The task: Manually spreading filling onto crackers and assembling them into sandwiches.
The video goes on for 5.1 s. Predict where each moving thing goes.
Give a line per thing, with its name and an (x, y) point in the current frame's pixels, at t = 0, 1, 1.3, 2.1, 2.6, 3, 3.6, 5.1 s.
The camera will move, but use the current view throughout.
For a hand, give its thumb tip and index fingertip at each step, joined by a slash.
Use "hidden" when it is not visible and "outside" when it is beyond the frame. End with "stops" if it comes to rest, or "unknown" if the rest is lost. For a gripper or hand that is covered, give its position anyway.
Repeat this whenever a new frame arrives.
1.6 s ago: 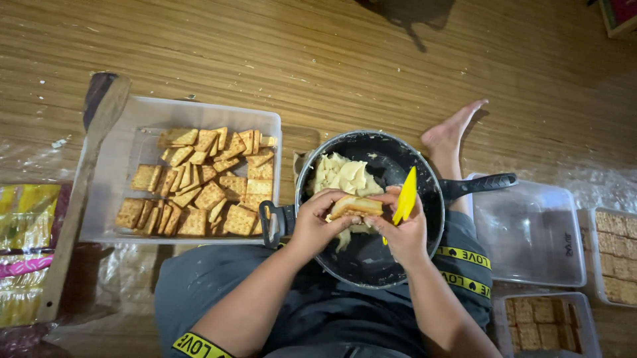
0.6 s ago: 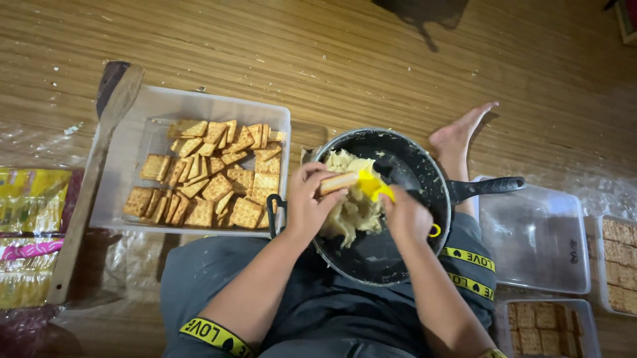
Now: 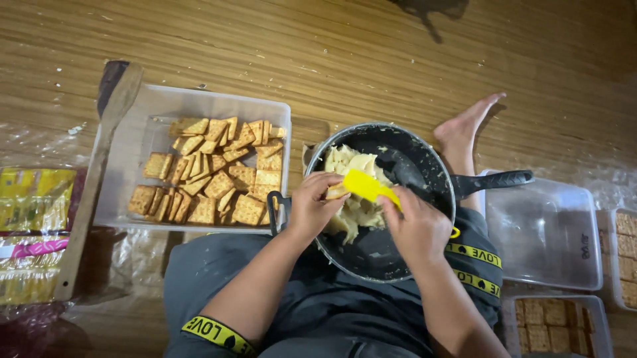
yellow plastic spatula: (380, 193) (384, 187) (391, 184) (393, 182) (386, 186) (394, 186) (379, 213) (363, 222)
filled cracker sandwich: (337, 190) (336, 183) (334, 181) (337, 186) (340, 186) (341, 190) (384, 221) (525, 261)
left hand: (347, 195)/(344, 182) (342, 189)/(339, 176) (344, 192)/(332, 169) (344, 196)/(333, 170) (343, 194)/(340, 180) (343, 199)/(343, 173) (374, 228)/(373, 209) (357, 223)/(357, 214)
right hand: (382, 198)/(394, 190) (383, 193)/(396, 186) (389, 199)/(399, 189) (395, 194)/(404, 186) (387, 194)/(399, 187) (396, 193)/(403, 184) (385, 235)/(400, 207) (522, 267)/(515, 247)

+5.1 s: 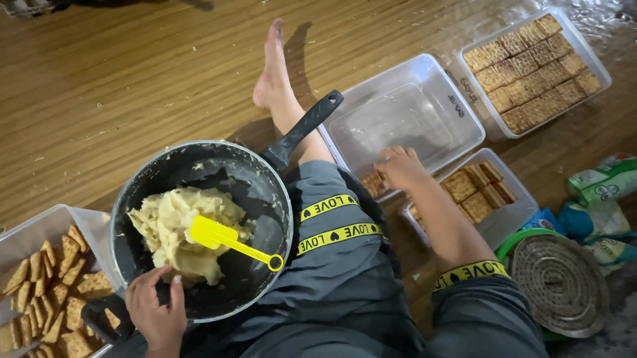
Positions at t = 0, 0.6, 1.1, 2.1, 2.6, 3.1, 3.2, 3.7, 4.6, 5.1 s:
yellow plastic spatula: (229, 241) (229, 241) (231, 192) (224, 212) (185, 215) (168, 234) (186, 222) (230, 233) stops
filled cracker sandwich: (384, 174) (360, 195) stops
square golden cracker: hidden hidden hidden outside (95, 270) (119, 264) (122, 266) (12, 304) outside (26, 290)
left hand: (173, 276)/(166, 268) (84, 321)/(73, 318) (80, 308)/(77, 306) outside (73, 274)/(88, 271) (102, 271)/(116, 266) (102, 272)/(117, 268) outside/(7, 299) outside/(2, 296) (7, 307)/(25, 287)
right hand: (387, 180)/(376, 164) (342, 162)/(341, 148) (218, 214)/(223, 205) (203, 235)/(197, 226) (157, 249)/(150, 236) (167, 265)/(141, 257) (169, 258)/(154, 242) (94, 329)/(91, 320) outside (131, 241)/(124, 230)

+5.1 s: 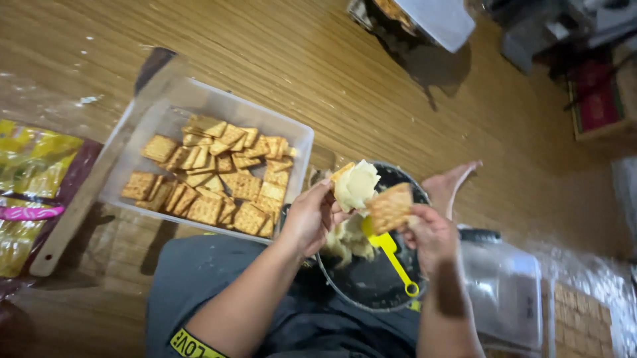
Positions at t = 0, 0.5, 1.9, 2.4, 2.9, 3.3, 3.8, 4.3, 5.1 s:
yellow plastic spatula: (388, 252) (388, 252) (421, 240) (398, 233) (408, 238) (406, 236) (402, 238) (412, 234) (404, 239)
square golden cracker: (350, 185) (373, 203) (371, 214) (367, 213) (373, 219) (374, 216) (373, 224) (372, 216) (386, 229)
square golden cracker: (390, 208) (379, 222) (371, 222) (367, 221) (373, 226) (374, 223) (373, 231) (372, 226) (383, 239)
left hand: (330, 182)/(344, 181) (380, 238)/(373, 198) (370, 228)/(371, 210) (366, 223)/(370, 210) (377, 233)/(378, 212) (371, 229)/(372, 211) (377, 234)/(379, 216) (375, 232)/(368, 206) (384, 248)/(383, 219)
right hand: (410, 217)/(410, 207) (401, 236)/(417, 221) (420, 252)/(422, 257) (404, 241)/(410, 240) (419, 246)/(423, 247) (413, 244)/(420, 246) (412, 249)/(420, 248) (421, 243)/(422, 246) (390, 249)/(412, 238)

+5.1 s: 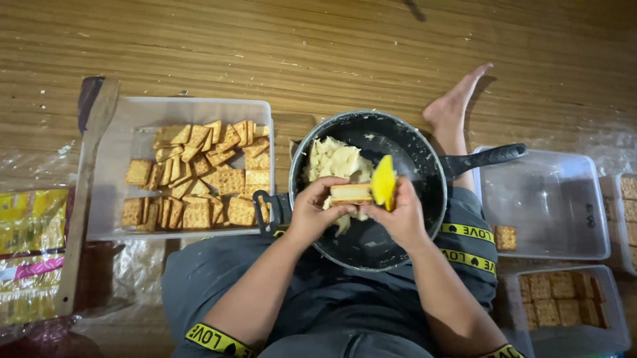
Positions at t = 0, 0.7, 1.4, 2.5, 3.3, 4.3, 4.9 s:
yellow plastic spatula: (385, 189) (404, 188) (391, 173) (375, 189) (386, 181) (377, 187) (377, 189)
square golden cracker: (351, 188) (354, 190) (335, 177) (328, 187) (330, 181) (327, 183) (326, 171)
square golden cracker: (351, 200) (354, 200) (337, 187) (330, 193) (333, 189) (329, 190) (326, 180)
left hand: (352, 210)/(343, 178) (351, 208)/(346, 186) (342, 191)/(332, 174) (339, 194)/(335, 179) (336, 191)/(330, 176) (340, 195)/(332, 177) (329, 187)/(317, 171)
right hand: (362, 208)/(385, 188) (367, 206)/(393, 192) (382, 182)/(386, 177) (373, 196)/(387, 189) (383, 189)/(393, 186) (379, 195)/(392, 187) (378, 194)/(385, 189)

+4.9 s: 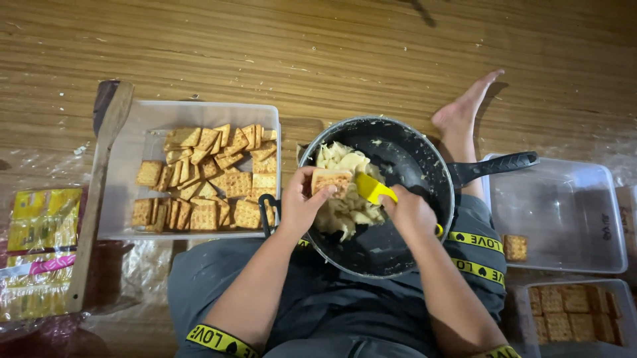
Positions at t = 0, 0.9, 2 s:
yellow plastic spatula: (383, 195) (381, 218) (359, 228)
square golden cracker: (331, 176) (342, 204) hidden
square golden cracker: (331, 185) (341, 196) (551, 250)
left hand: (334, 192)/(323, 175) (344, 207)/(334, 193) unknown
right hand: (384, 200)/(390, 195) (379, 223)/(389, 209) (566, 249)/(565, 251)

